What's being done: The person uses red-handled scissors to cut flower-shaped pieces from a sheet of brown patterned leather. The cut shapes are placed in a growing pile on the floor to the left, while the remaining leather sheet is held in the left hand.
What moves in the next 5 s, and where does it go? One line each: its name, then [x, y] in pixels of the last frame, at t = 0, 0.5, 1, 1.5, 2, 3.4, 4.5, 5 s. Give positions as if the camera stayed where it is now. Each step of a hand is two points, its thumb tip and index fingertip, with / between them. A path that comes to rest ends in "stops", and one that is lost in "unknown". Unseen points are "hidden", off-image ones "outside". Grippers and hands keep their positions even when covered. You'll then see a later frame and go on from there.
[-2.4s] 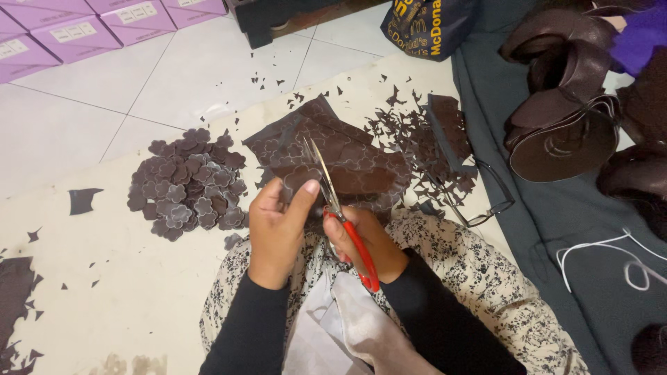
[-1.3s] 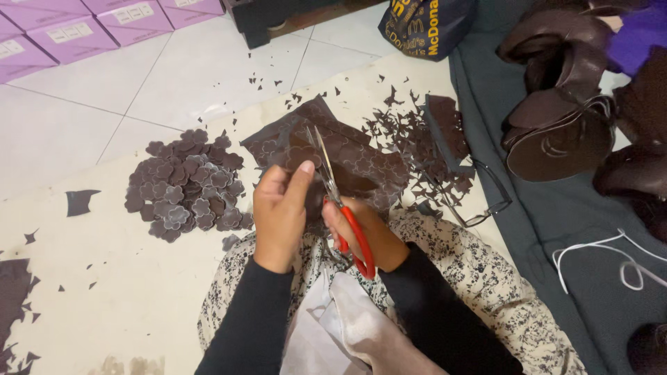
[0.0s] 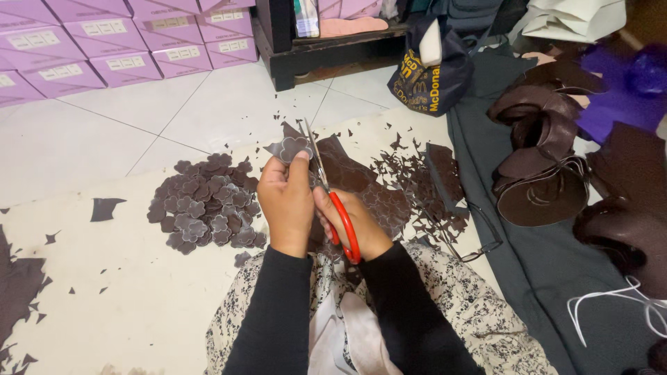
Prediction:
red-handled scissors: [328, 192] [335, 196] [339, 199] [342, 201] [344, 202] [348, 203] stops
small brown leather piece with flower outline: [293, 147] [304, 152] [307, 152] [307, 154] [309, 157] [314, 159] [313, 160] [315, 173]
left hand: [301, 154]/[307, 157] [311, 161]/[317, 161] [313, 159]/[319, 159] [315, 161]/[320, 159] [317, 165]/[322, 162] [321, 168]/[324, 172] [322, 168]/[329, 168] [328, 175]/[324, 173]
right hand: [319, 188]/[324, 219] [330, 193]/[329, 221] [331, 200]/[329, 223] [334, 200]/[338, 226] [336, 204]/[338, 224] [338, 211]/[338, 222] [337, 214]/[343, 214] [346, 213]/[344, 225]

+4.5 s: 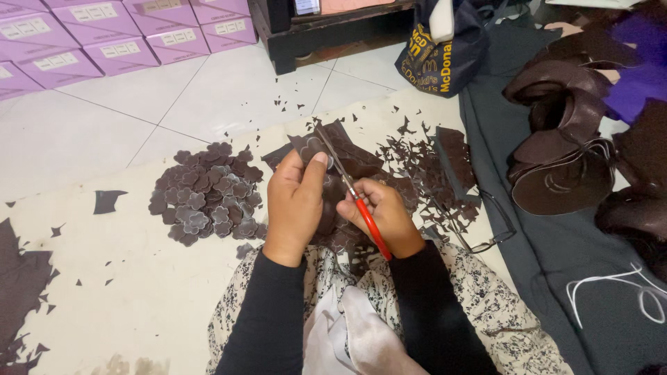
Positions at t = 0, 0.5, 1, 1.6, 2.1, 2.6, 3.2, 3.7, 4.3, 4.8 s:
red-handled scissors: [352, 192] [353, 194] [353, 193] [351, 200] [353, 200] [356, 196] [350, 197] [350, 199] [354, 205] [352, 204]
small brown leather piece with flower outline: [312, 149] [314, 162] [315, 161] [309, 161] [310, 162] [312, 156] [314, 151] [311, 154] [309, 166] [311, 164]
left hand: [321, 157]/[329, 157] [328, 165]/[324, 162] [322, 162]/[320, 156] [315, 160]/[321, 161] [317, 161]/[322, 166] [322, 158]/[325, 162] [321, 161]/[326, 160] [316, 162]/[321, 164] [317, 170]/[321, 174] [320, 169]/[323, 171]
right hand: [339, 205]/[346, 205] [348, 204]/[346, 217] [344, 196]/[348, 216] [338, 209]/[343, 221] [343, 211]/[352, 226] [344, 204]/[357, 217] [338, 204]/[344, 220] [339, 208]/[351, 222] stops

